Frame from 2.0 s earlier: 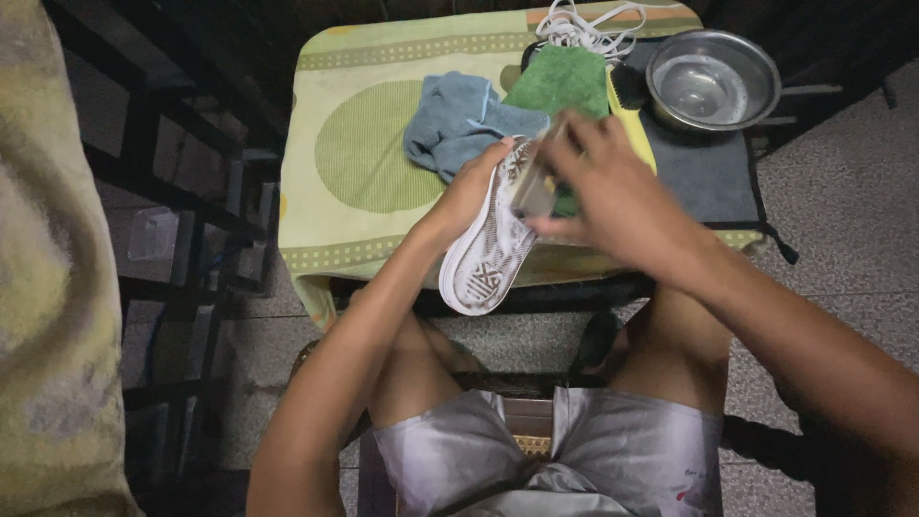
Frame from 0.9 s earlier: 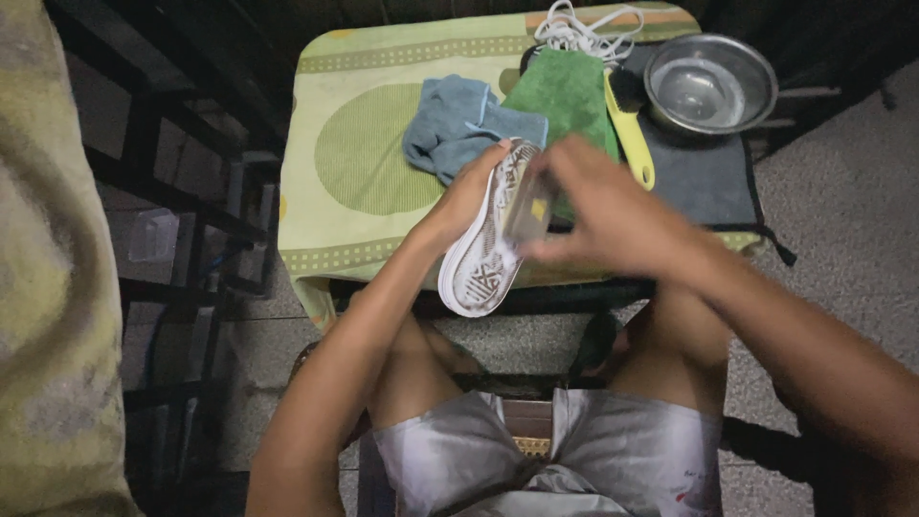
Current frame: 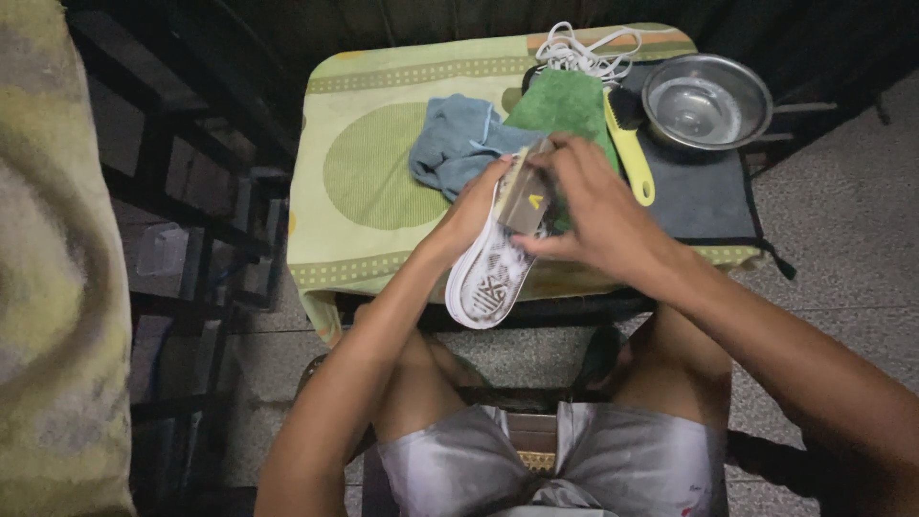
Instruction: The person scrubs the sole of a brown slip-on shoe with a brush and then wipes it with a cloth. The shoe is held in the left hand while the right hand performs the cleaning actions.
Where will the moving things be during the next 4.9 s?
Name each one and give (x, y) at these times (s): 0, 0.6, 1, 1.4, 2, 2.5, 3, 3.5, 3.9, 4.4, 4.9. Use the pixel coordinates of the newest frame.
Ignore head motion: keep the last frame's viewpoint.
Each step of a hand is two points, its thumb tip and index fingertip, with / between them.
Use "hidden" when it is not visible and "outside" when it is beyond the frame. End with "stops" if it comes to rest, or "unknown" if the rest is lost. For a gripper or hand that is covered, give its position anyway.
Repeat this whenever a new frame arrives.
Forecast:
white shoe with brown sole: (494, 247) (491, 252) (502, 249) (500, 251) (503, 252) (504, 253) (503, 252) (497, 241) (498, 244) (513, 256) (509, 257)
wooden block scrub brush: (527, 194) (520, 213) (541, 155) (528, 191) (542, 166) (541, 172) (563, 172) (570, 202) (575, 188) (565, 150) (543, 175)
left hand: (529, 154)/(538, 167) (521, 153)/(533, 169) (524, 162)/(535, 171) (516, 158)/(532, 172) (518, 170)/(543, 177) (519, 171)/(544, 180) (512, 167)/(537, 182) (509, 155)/(548, 179) (510, 157)/(543, 176) (525, 171)/(539, 172) (513, 169)/(532, 165)
right hand: (518, 247)/(529, 160) (513, 265)/(511, 175) (525, 197)/(548, 119) (516, 233)/(518, 158) (528, 199)/(533, 148) (529, 194)/(532, 147) (538, 193)/(550, 151) (549, 236)/(560, 183) (553, 227)/(583, 160) (542, 167)/(564, 137) (521, 205)/(532, 155)

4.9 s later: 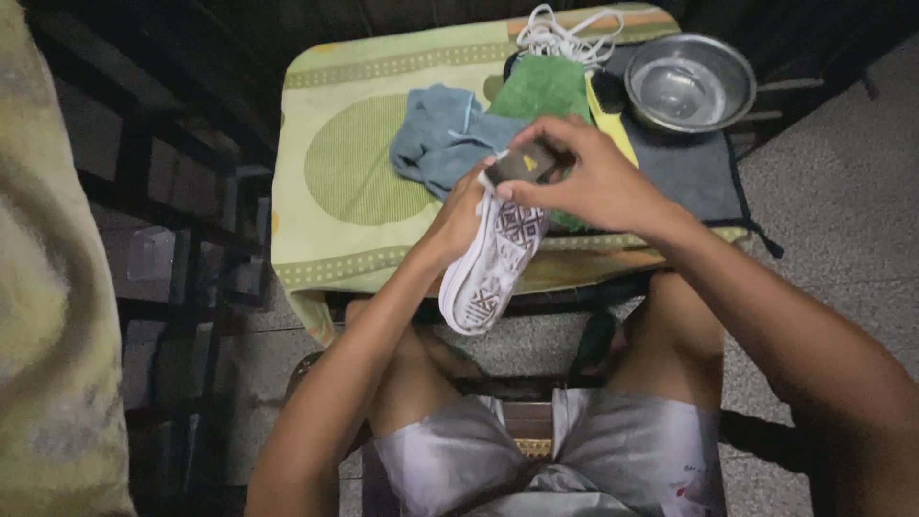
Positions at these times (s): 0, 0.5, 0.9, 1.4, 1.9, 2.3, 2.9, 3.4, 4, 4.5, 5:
white shoe with brown sole: (494, 248) (490, 246) (494, 238) (486, 230) (481, 234) stops
wooden block scrub brush: (523, 164) (523, 186) (560, 152) (524, 233) (513, 244) (518, 192) (525, 155) (518, 165) (533, 149) (554, 184) (576, 76)
left hand: (493, 159)/(513, 154) (500, 153)/(515, 154) (502, 150)/(528, 162) (474, 148)/(502, 166) (484, 147)/(499, 156) (494, 145)/(512, 164) (495, 148)/(513, 150) (497, 149)/(515, 146) (500, 157)/(512, 148) (503, 147)/(522, 150) (481, 149)/(514, 161)
right hand: (501, 195)/(512, 143) (510, 229)/(516, 161) (540, 177)/(565, 139) (524, 285)/(523, 208) (522, 302)/(505, 218) (518, 245)/(515, 167) (511, 202)/(513, 130) (501, 205)/(501, 145) (515, 178)/(524, 133) (541, 233)/(548, 167) (609, 55)/(583, 57)

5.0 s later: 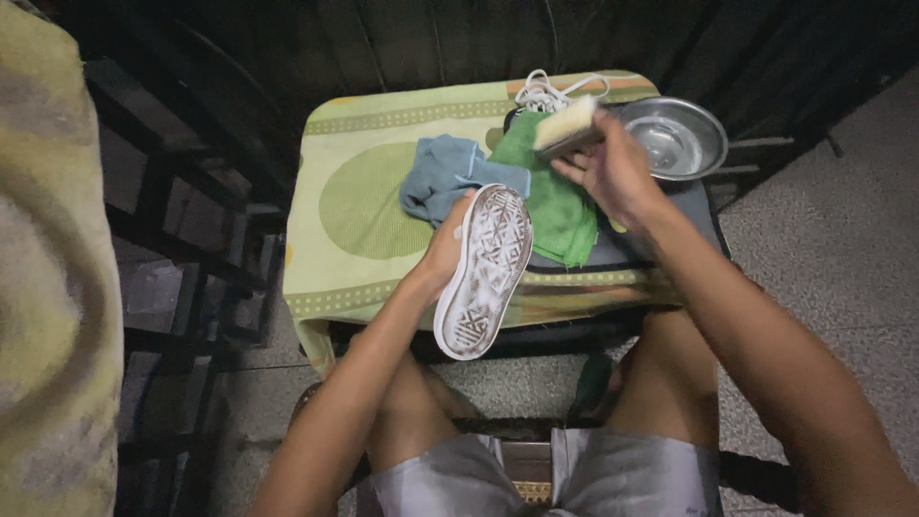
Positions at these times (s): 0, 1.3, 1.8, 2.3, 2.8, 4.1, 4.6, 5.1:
white shoe with brown sole: (484, 270) (488, 294) (488, 283) (494, 294) (495, 271) (479, 275) (475, 276) (462, 249)
wooden block scrub brush: (569, 128) (544, 156) stops
blue cloth: (455, 175) (468, 206) (502, 196) (499, 209) (524, 173) (471, 210) (487, 246) (503, 253)
left hand: (485, 189)/(514, 201) (471, 194)/(497, 185) (475, 190)/(470, 170) (461, 199)/(474, 194) (467, 198)/(479, 180) (454, 185)/(470, 182) (448, 194)/(459, 191) (435, 173)/(453, 194)
right hand: (598, 111)/(575, 112) (440, 251)/(458, 159) (498, 197)/(501, 152) (490, 228)/(486, 180) (517, 166)/(530, 142) (470, 230)/(473, 189) (489, 273)/(485, 232) (491, 271)/(506, 257)

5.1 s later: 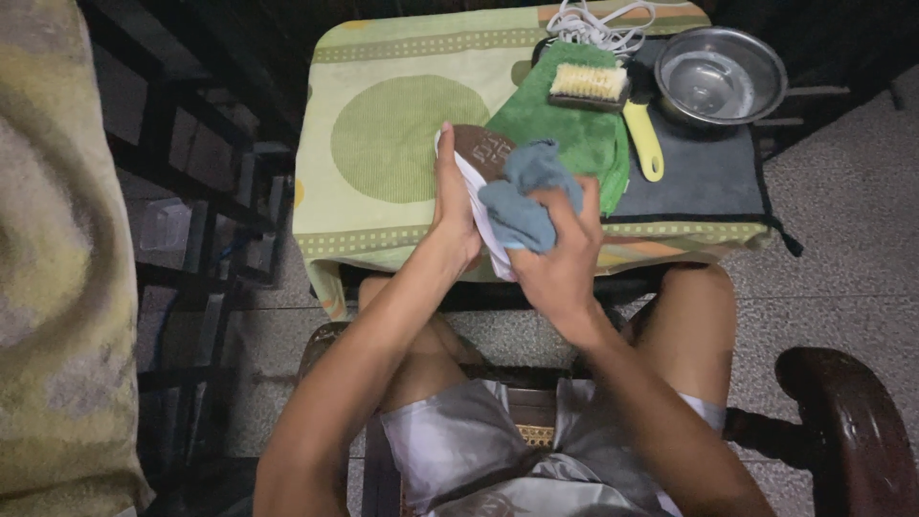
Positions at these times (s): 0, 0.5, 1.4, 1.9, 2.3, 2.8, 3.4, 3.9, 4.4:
white shoe with brown sole: (481, 194) (505, 200) (492, 196) (505, 215) (505, 201) stops
blue cloth: (527, 198) (559, 145) (509, 208) (521, 180) (516, 243) (517, 233) (540, 237) (517, 241) (514, 230)
left hand: (457, 105)/(474, 134) (469, 110)/(513, 120) (473, 120)/(497, 121) (498, 131)/(500, 114) (485, 128)/(515, 134) (492, 125)/(519, 131) (488, 126)/(506, 128) (506, 122)/(518, 121) (496, 126)/(512, 126)
right hand: (511, 218)/(529, 203) (541, 138)/(552, 135) (531, 254)/(504, 193) (519, 216)/(511, 142) (529, 272)/(486, 243) (532, 262)/(498, 230) (549, 273)/(516, 242) (517, 270)/(487, 240) (516, 267)/(494, 227)

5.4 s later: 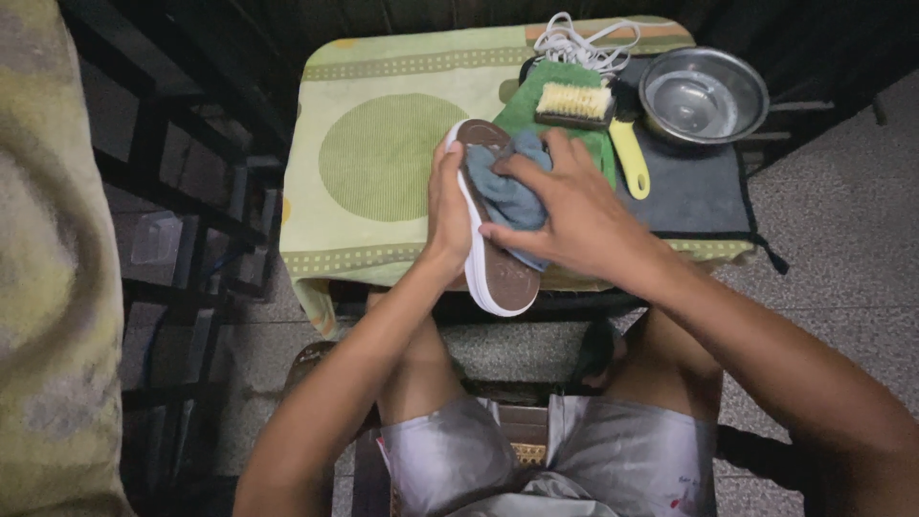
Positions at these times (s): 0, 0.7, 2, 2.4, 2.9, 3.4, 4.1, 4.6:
white shoe with brown sole: (492, 221) (494, 220) (509, 233) (513, 233) (509, 232) (493, 215) (508, 234) (490, 220)
blue cloth: (511, 187) (506, 216) (546, 186) (559, 176) (539, 190) (499, 252) (515, 130) (488, 115)
left hand: (459, 146)/(464, 123) (464, 142)/(463, 122) (492, 162)/(491, 126) (493, 156)/(499, 124) (487, 156)/(498, 124) (459, 140)/(465, 126) (471, 155)/(490, 132) (461, 132)/(534, 160)
right hand: (489, 229)/(498, 174) (488, 234)/(486, 197) (529, 201)/(522, 170) (539, 175)/(538, 145) (513, 202)/(520, 170) (472, 267)/(479, 236) (495, 99)/(510, 59) (556, 107)/(574, 28)

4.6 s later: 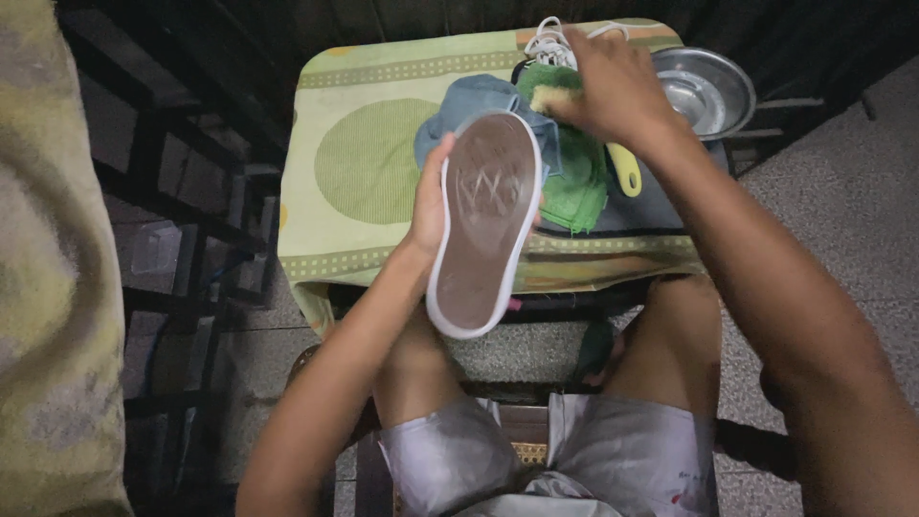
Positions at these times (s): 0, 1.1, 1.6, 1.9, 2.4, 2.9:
wooden block scrub brush: (563, 103) (683, 83) (735, 23) (718, 62) (631, 53) (513, 161)
left hand: (453, 135)/(525, 161) (457, 152)/(515, 165) (462, 151)/(513, 163) (457, 151)/(517, 164) (467, 153)/(510, 167) (470, 148)/(515, 166)
right hand: (547, 109)/(562, 31) (688, 98)/(691, 67) (723, 32)/(729, 23) (730, 43)/(744, 3) (644, 94)/(632, 56) (524, 210)/(492, 166)

